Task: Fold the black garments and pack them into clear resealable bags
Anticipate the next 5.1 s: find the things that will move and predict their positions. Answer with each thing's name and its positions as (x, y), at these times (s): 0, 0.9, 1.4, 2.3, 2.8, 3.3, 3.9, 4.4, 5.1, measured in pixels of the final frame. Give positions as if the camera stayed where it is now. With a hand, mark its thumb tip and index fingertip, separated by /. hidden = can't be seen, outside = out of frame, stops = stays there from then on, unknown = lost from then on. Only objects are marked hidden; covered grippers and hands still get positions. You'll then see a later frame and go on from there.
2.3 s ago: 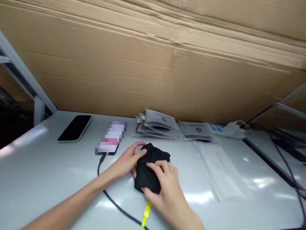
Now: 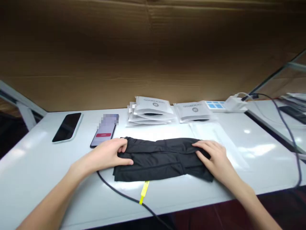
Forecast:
black garment: (163, 159) (163, 151) (163, 152) (158, 165) (157, 171) (161, 169) (165, 156) (166, 155) (154, 155)
left hand: (132, 159)/(122, 154) (132, 144)/(130, 143) (125, 169)/(131, 159) (129, 126)/(128, 125) (113, 169)/(116, 163) (116, 203)/(122, 197) (138, 158)/(142, 148) (163, 161)/(170, 149) (163, 159)/(166, 150)
right hand: (197, 150)/(192, 147) (186, 136)/(184, 134) (189, 183)/(176, 179) (190, 128)/(188, 127) (208, 160)/(200, 159) (188, 196)/(187, 198) (208, 146)/(206, 141) (206, 149)/(207, 137) (188, 150)/(187, 143)

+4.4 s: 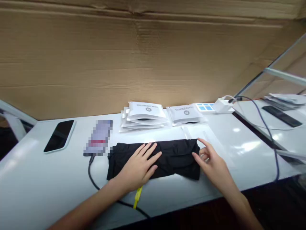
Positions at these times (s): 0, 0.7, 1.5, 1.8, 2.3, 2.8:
black garment: (159, 159) (148, 160) (167, 154) (150, 159) (152, 164) (151, 163)
left hand: (156, 165)/(163, 153) (155, 164)/(158, 155) (137, 157)/(142, 155) (134, 154)/(138, 155) (139, 160)/(134, 145) (135, 152)/(137, 147)
right hand: (195, 151)/(196, 139) (178, 154)/(178, 146) (190, 140)/(194, 129) (153, 164)/(148, 152) (164, 160)/(164, 151) (156, 163)/(155, 155)

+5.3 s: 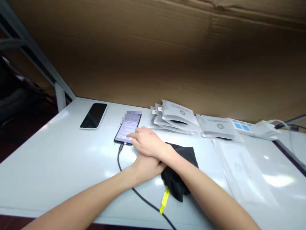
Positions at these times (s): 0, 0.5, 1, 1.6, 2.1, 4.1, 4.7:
black garment: (181, 171) (181, 171) (181, 171) (179, 170) (181, 168) (173, 183) (172, 180)
clear resealable bag: (243, 172) (243, 172) (243, 172) (243, 172) (243, 172) (223, 183) (215, 184)
right hand: (133, 138)/(127, 138) (131, 137)/(125, 134) (136, 131)/(127, 127) (187, 153)/(188, 141) (186, 157)/(193, 139) (208, 167)/(204, 155) (205, 170)/(200, 161)

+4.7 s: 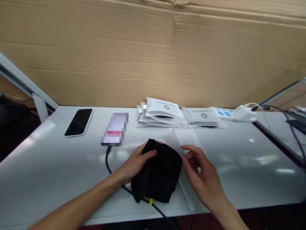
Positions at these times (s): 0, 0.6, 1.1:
black garment: (157, 171) (154, 185) (154, 191)
clear resealable bag: (194, 167) (188, 173) (189, 182)
left hand: (160, 150)/(163, 142) (163, 164)/(171, 150) (165, 163)/(170, 163)
right hand: (183, 157)/(180, 149) (176, 162)/(171, 156) (171, 169)/(162, 167)

